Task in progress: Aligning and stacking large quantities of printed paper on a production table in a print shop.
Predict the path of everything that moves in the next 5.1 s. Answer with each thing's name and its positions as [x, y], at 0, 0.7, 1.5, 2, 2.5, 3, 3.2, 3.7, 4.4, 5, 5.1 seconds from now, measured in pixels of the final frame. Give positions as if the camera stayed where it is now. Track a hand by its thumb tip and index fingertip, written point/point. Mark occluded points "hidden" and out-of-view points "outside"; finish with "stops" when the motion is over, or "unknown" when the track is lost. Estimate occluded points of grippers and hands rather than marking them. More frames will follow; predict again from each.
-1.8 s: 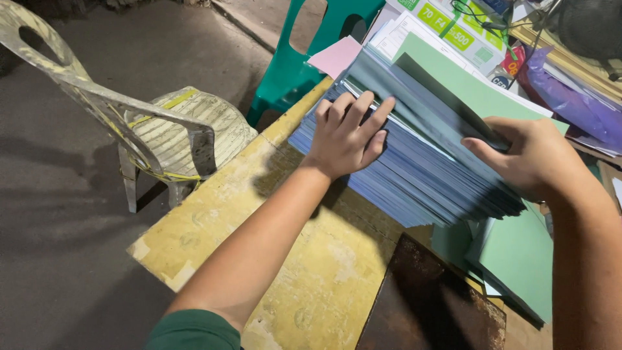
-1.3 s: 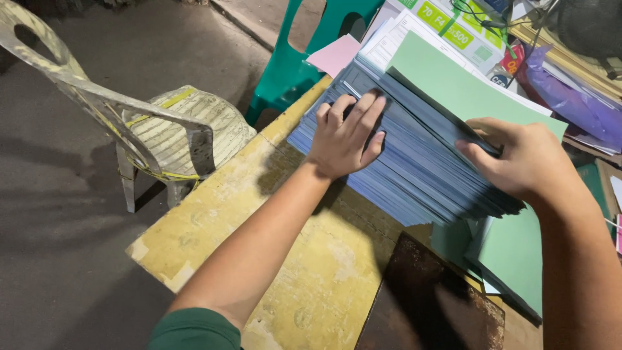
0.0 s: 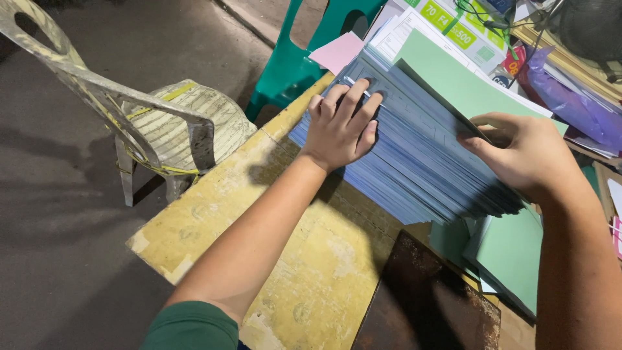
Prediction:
left hand: [373, 122]/[377, 97] [369, 128]/[381, 101] [368, 130]/[379, 101] [366, 131]/[379, 102] [366, 131]/[378, 102] [367, 128]/[378, 101] [359, 115]/[363, 88] [345, 87]/[347, 59] [345, 84]/[352, 72] [343, 72]/[344, 81] [344, 74]/[345, 80]
right hand: [467, 142]/[471, 128] [466, 141]/[475, 125] [464, 142]/[470, 131] [465, 143]/[471, 130] [467, 142]/[469, 133] [468, 136]/[477, 140] [468, 137]/[477, 135] [467, 139]/[481, 128] [470, 131]/[491, 151] [470, 133]/[494, 152] [470, 133]/[500, 153]

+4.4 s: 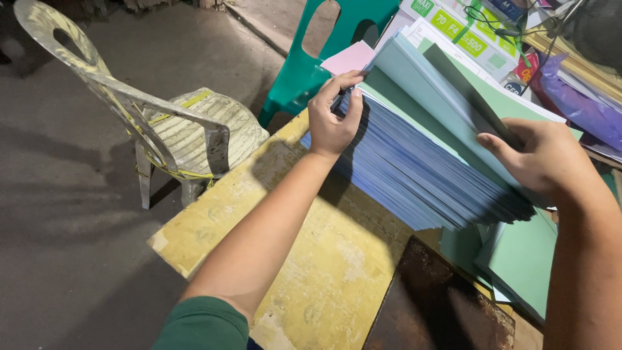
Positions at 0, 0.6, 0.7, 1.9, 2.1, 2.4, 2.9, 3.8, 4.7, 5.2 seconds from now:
left hand: [356, 91]/[363, 80] [355, 79]/[356, 88] [356, 82]/[357, 87] [357, 84]/[366, 71] [357, 85]/[364, 73] [358, 88]/[362, 77] [358, 85]/[362, 80] [365, 86]/[369, 77] [408, 113]/[410, 110] [405, 112]/[400, 115]
right hand: [480, 136]/[501, 156] [480, 138]/[504, 157] [479, 138]/[509, 157] [478, 139]/[495, 150] [478, 139]/[493, 151] [478, 139]/[493, 150] [479, 140]/[491, 145] [477, 140]/[491, 131] [445, 130]/[478, 145] [438, 130]/[457, 117]

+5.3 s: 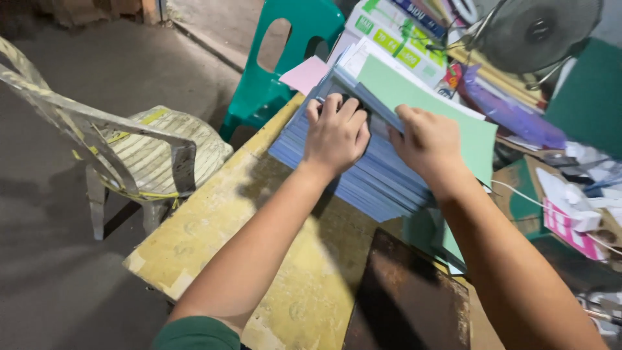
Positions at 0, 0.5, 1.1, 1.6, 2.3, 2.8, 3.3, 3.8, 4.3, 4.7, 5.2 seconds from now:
bundle of paper with green cover sheets: [416, 112] outside outside outside outside outside outside outside outside outside outside
left hand: [363, 123]/[359, 125] [380, 127]/[376, 114] outside outside outside outside/[384, 331] outside outside outside/[396, 329] outside outside/[377, 314]
right hand: [392, 133]/[404, 123] outside outside outside outside outside outside outside outside outside outside

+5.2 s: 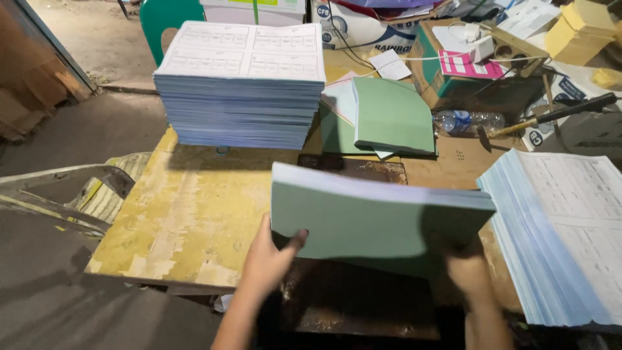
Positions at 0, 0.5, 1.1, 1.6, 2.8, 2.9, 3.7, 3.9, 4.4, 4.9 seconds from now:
bundle of paper with green cover sheets: [374, 222] [390, 216] [375, 208] [368, 226] [370, 216] [381, 209] [385, 201] [374, 237] [375, 225] [379, 233]
left hand: [309, 232]/[278, 210] [304, 243]/[296, 211] [312, 230]/[316, 201] [297, 230]/[283, 206] [306, 240]/[313, 205] [300, 233]/[301, 206] [311, 234]/[309, 213] [305, 243]/[293, 213] [307, 242]/[312, 216] [298, 242]/[296, 222]
right hand: [436, 237]/[446, 228] [452, 256]/[459, 304] [414, 231]/[429, 229] [432, 245]/[439, 233] [415, 238]/[425, 250] [433, 241]/[444, 290] [432, 239]/[439, 265] [446, 257]/[451, 239] [416, 241]/[431, 270] [453, 267]/[461, 254]

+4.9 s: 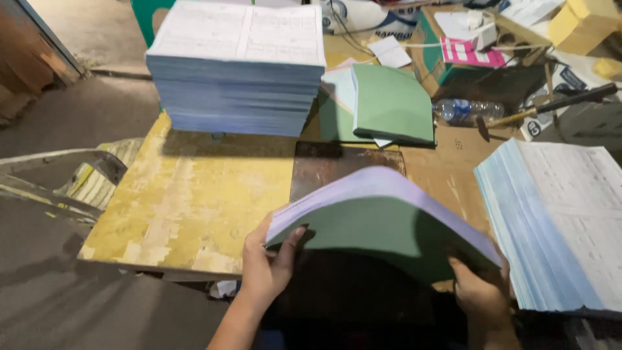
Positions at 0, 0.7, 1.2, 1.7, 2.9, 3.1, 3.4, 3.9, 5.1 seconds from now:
bundle of paper with green cover sheets: [379, 222] [378, 215] [369, 197] [377, 214] [369, 234] [362, 229] [397, 175] [405, 189] [417, 179]
left hand: [298, 229]/[297, 210] [307, 227]/[289, 198] [302, 218]/[306, 195] [298, 218]/[288, 197] [307, 229]/[297, 213] [290, 220]/[243, 208] [329, 207]/[320, 176] [357, 202]/[329, 174] [355, 211]/[332, 164]
right hand: [452, 256]/[459, 243] [447, 238]/[458, 230] [414, 223]/[422, 223] [446, 241]/[460, 224] [356, 222]/[354, 200] [376, 214]/[373, 200] [438, 182]/[454, 173] [425, 218]/[433, 205] [432, 222]/[438, 202]

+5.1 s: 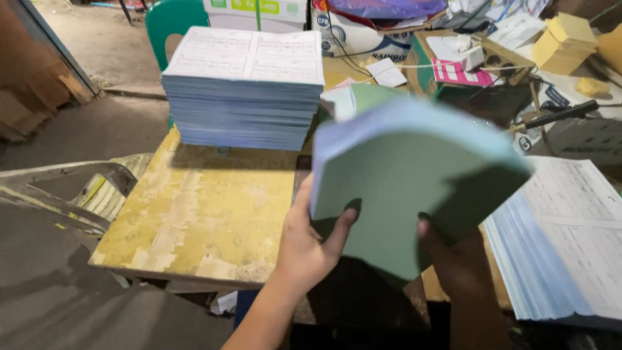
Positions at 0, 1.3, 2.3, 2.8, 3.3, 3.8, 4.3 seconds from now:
bundle of paper with green cover sheets: [406, 185] [409, 176] [394, 202] [398, 191] [349, 234] [352, 273] [370, 231]
left hand: [349, 211]/[328, 170] [347, 208]/[345, 174] [338, 210]/[330, 181] [343, 201]/[337, 178] [270, 251]/[311, 233] [283, 297]/[288, 272] [298, 234]/[277, 215]
right hand: [423, 226]/[429, 208] [414, 217]/[421, 213] [416, 227]/[423, 217] [419, 217]/[435, 193] [369, 276]/[355, 262] [424, 253]/[430, 230] [430, 264]/[436, 260]

